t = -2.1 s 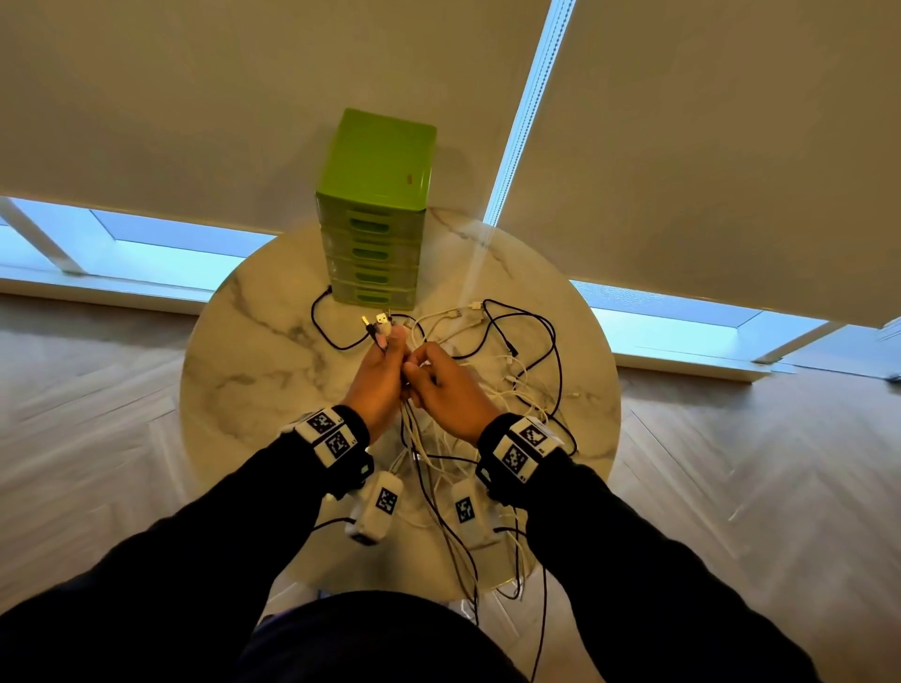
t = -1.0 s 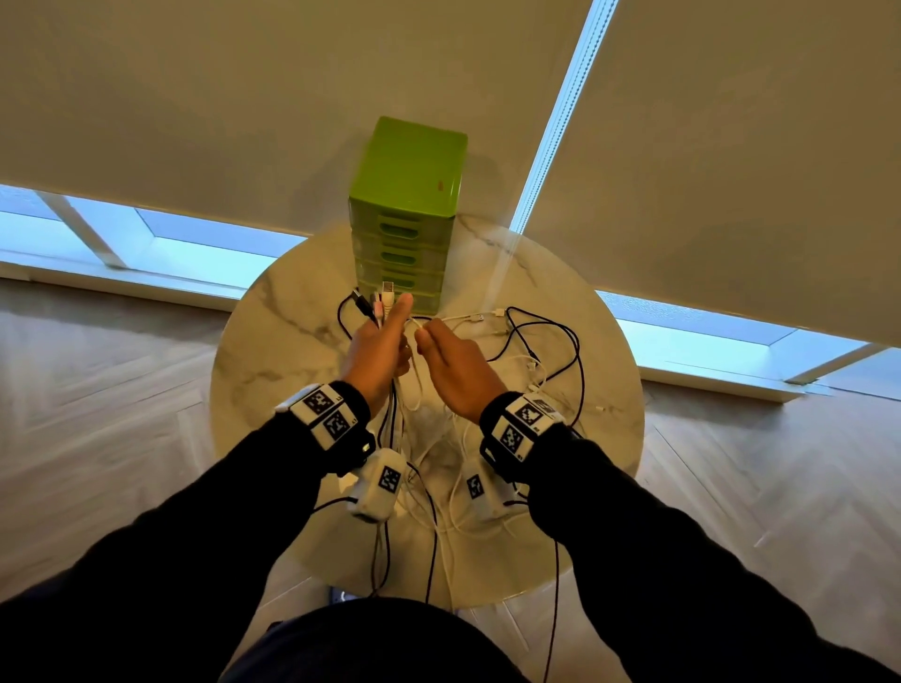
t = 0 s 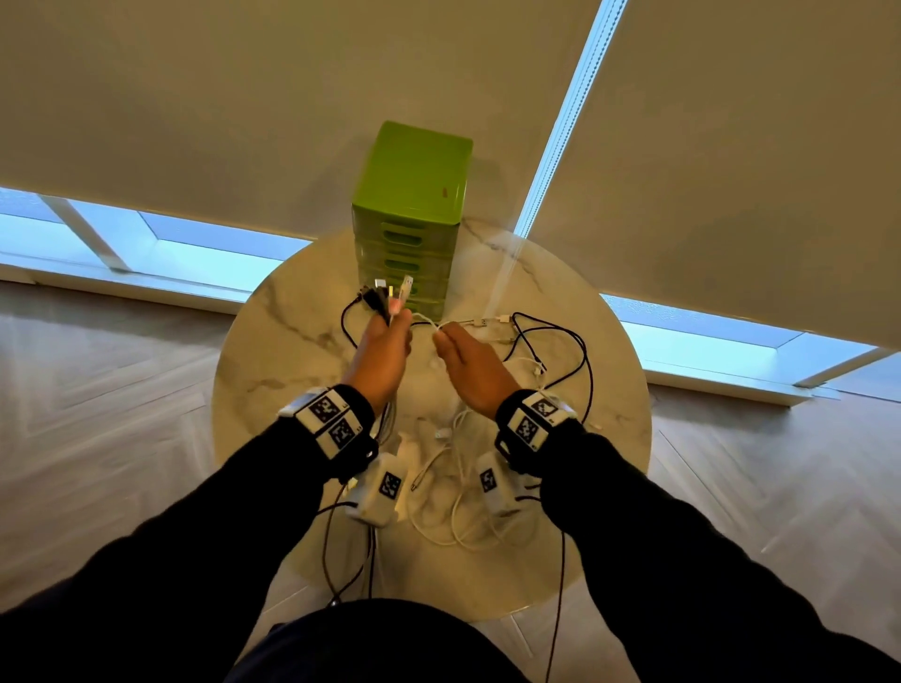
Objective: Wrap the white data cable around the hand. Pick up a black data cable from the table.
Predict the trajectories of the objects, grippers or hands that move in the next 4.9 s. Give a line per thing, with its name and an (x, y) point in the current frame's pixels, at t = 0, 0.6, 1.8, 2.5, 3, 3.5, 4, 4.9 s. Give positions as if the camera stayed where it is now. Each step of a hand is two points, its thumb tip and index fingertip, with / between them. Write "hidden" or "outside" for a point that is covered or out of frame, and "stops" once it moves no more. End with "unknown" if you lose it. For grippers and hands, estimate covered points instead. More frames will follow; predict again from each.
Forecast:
bundle of black and white cables: (389, 366) (385, 368) (534, 403) (598, 443) (566, 424) (550, 423) (579, 436) (528, 380)
white data cable: (427, 321) (410, 364) (556, 406) (658, 434) (626, 459) (612, 409) hidden hidden
left hand: (410, 306)/(409, 326) (372, 292)/(382, 304) (546, 321)/(547, 334) (615, 365)/(629, 386) (579, 355)/(586, 369) (556, 352)/(569, 372) (612, 376)/(617, 373) (541, 275)/(535, 287)
right hand: (436, 334)/(438, 354) (429, 382)/(437, 404) (559, 458)/(545, 419) (681, 445)/(673, 468) (618, 493)/(636, 448) (645, 418)/(643, 429) (579, 491)/(590, 419) (523, 500)/(520, 485)

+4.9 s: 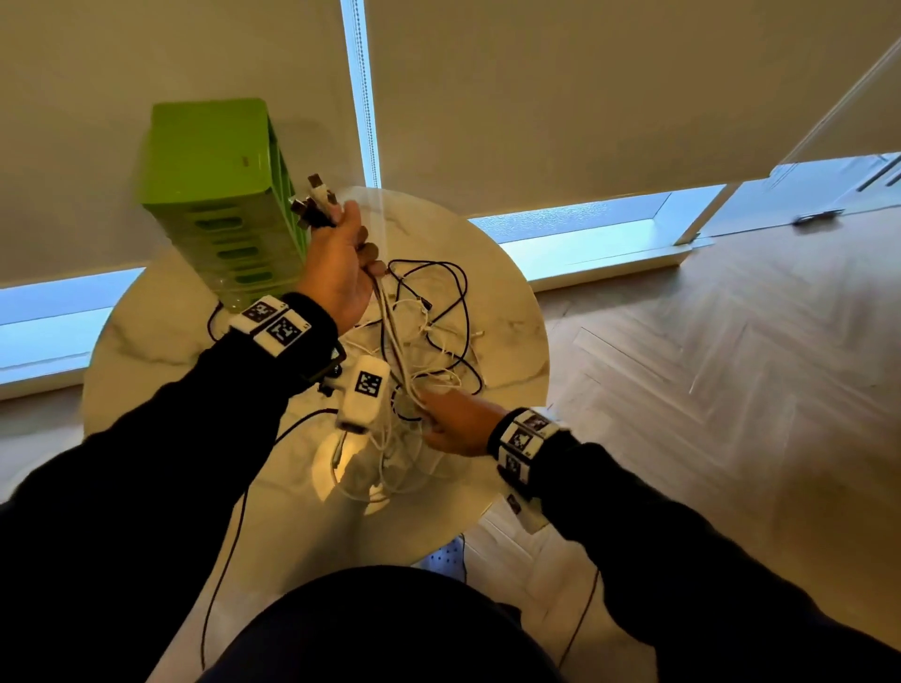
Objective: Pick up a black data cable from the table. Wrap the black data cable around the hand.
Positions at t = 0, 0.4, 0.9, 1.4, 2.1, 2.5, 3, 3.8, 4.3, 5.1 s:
bundle of black and white cables: (386, 317) (345, 353) (333, 361) (321, 364) (327, 363) (323, 376) (267, 356) (279, 360) (204, 355) (246, 359)
white data cable: hidden hidden (354, 280) (334, 282) (295, 273) (296, 319) (295, 351) (261, 334) (293, 337) (289, 353)
left hand: (353, 210)/(349, 223) (314, 261)/(307, 284) (306, 284)/(302, 299) (299, 298)/(292, 314) (282, 312)/(291, 318) (278, 289)/(314, 313) (183, 274)/(215, 267) (227, 279)/(250, 302) (134, 258)/(155, 285) (187, 280)/(197, 291)
right hand: (429, 429)/(422, 416) (373, 396)/(401, 428) (390, 302)/(384, 294) (365, 297)/(356, 295) (318, 281)/(318, 280) (300, 324)/(295, 323) (332, 366)/(348, 389) (276, 344)/(289, 365) (375, 346)/(389, 359) (325, 365)/(343, 384)

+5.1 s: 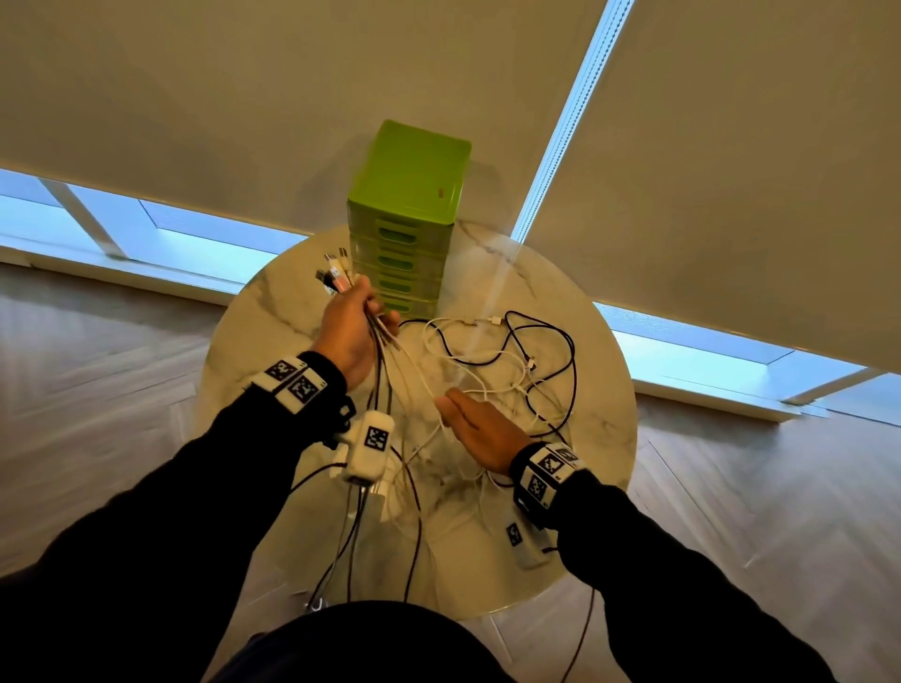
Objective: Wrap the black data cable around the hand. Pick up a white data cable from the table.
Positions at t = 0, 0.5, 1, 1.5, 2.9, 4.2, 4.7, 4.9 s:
bundle of black and white cables: (379, 366) (372, 396) (425, 406) (555, 445) (526, 435) (613, 525) (653, 573) (652, 547)
white data cable: (422, 380) (436, 357) (481, 329) (555, 464) (568, 431) (701, 506) (737, 510) (671, 587)
left hand: (363, 280)/(370, 294) (394, 303)/(390, 321) (436, 335)/(452, 338) (576, 377)/(590, 384) (553, 349)/(554, 366) (665, 439)/(661, 467) (711, 503)/(707, 531) (706, 471)/(702, 494)
right hand: (439, 399)/(446, 423) (470, 348)/(469, 367) (514, 365)/(511, 370) (553, 459)/(554, 443) (566, 478)/(568, 493) (739, 518)/(719, 519) (760, 512)/(744, 505) (702, 644)/(694, 621)

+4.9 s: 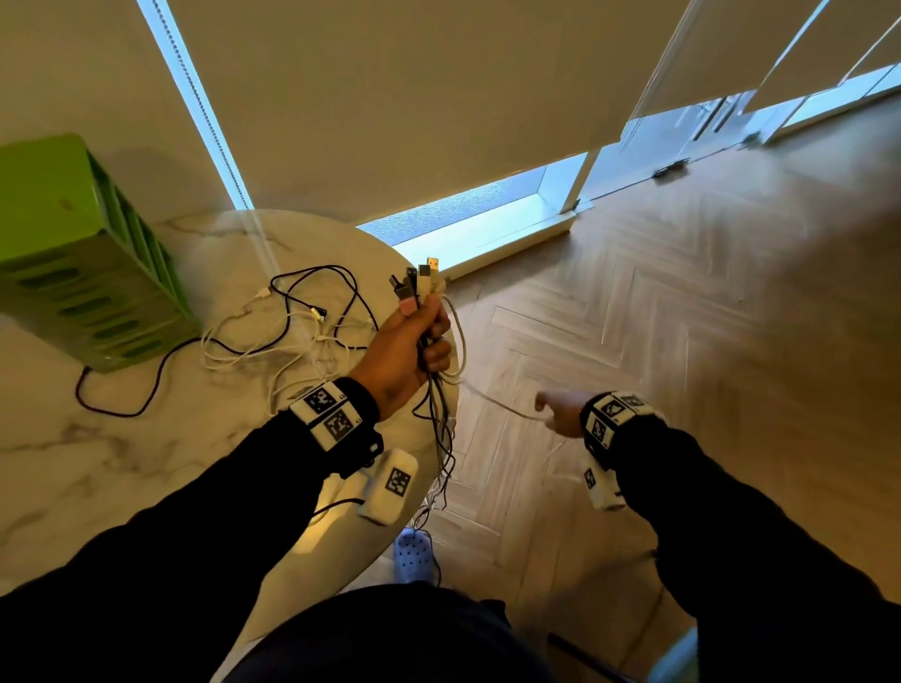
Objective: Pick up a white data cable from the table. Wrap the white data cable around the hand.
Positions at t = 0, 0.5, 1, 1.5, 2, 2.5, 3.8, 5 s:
bundle of black and white cables: (434, 383) (414, 369) (399, 359) (409, 356) (378, 325) (369, 338) (344, 328) (229, 355)
white data cable: (490, 399) (435, 361) hidden hidden hidden hidden hidden hidden
left hand: (435, 300)/(438, 320) (402, 287)/(412, 303) (386, 271)/(394, 292) (389, 278)/(390, 301) (328, 228)/(336, 250) (360, 292)/(379, 297) (302, 290)/(333, 295) (172, 289)/(165, 275)
right hand: (546, 417)/(538, 407) (447, 374)/(441, 380) (483, 424)/(493, 362) (438, 407)/(464, 412) (434, 415)/(438, 406) (362, 352)/(355, 351) (326, 309)/(339, 330) (292, 412)/(355, 411)

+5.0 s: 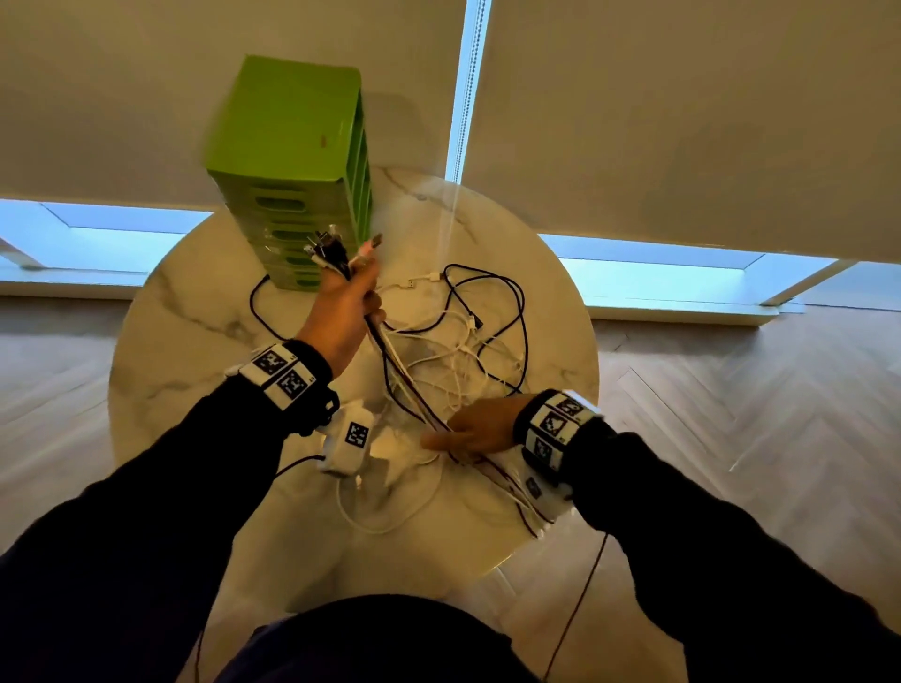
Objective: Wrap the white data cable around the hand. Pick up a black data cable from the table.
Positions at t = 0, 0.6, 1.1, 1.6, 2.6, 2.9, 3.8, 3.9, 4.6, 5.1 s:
bundle of black and white cables: (390, 352) (348, 356) (328, 373) (320, 389) (339, 404) (350, 405) (330, 389) (341, 396) (257, 367) (322, 401)
white data cable: (411, 510) (411, 510) (411, 510) (321, 359) (117, 417) (106, 490) (206, 370) (152, 419) (138, 472) outside
left hand: (373, 265)/(373, 250) (339, 290)/(333, 292) (322, 315)/(312, 319) (312, 325)/(299, 333) (303, 338)/(309, 344) (340, 324)/(349, 319) (319, 285)/(333, 299) (334, 296)/(352, 324) (184, 224)/(202, 264) (303, 293)/(316, 325)
right hand: (418, 441)/(471, 460) (420, 292)/(412, 276) (368, 322)/(374, 318) (362, 344)/(372, 336) (350, 381)/(346, 381) (354, 389)/(354, 387) (419, 315)/(430, 338) (374, 312)/(382, 332) (445, 384)/(455, 403) (309, 350)/(319, 373)

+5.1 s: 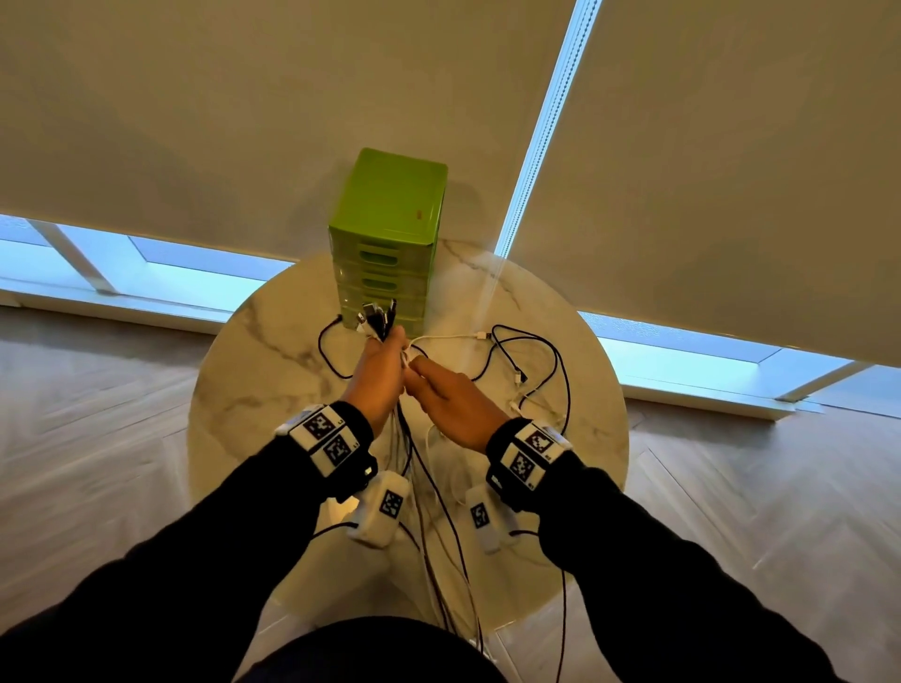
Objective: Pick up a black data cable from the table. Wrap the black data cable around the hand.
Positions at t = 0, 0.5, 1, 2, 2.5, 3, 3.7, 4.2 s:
bundle of black and white cables: (401, 420) (371, 394) (420, 408) (552, 468) (534, 456) (515, 452) (546, 453) (499, 421)
white data cable: (412, 355) (437, 386) (466, 416) (641, 513) (598, 470) (582, 527) hidden hidden
left hand: (399, 327)/(405, 354) (347, 293)/(354, 312) (418, 324)/(421, 333) (591, 375)/(590, 403) (561, 359)/(570, 377) (536, 358)/(555, 350) (550, 363)/(550, 387) (510, 319)/(504, 329)
right hand: (405, 372)/(408, 392) (496, 417)/(506, 438) (504, 406)/(486, 410) (651, 595)/(653, 591) (572, 463)/(570, 479) (613, 578)/(636, 590) (534, 526)/(563, 546) (500, 549)/(506, 525)

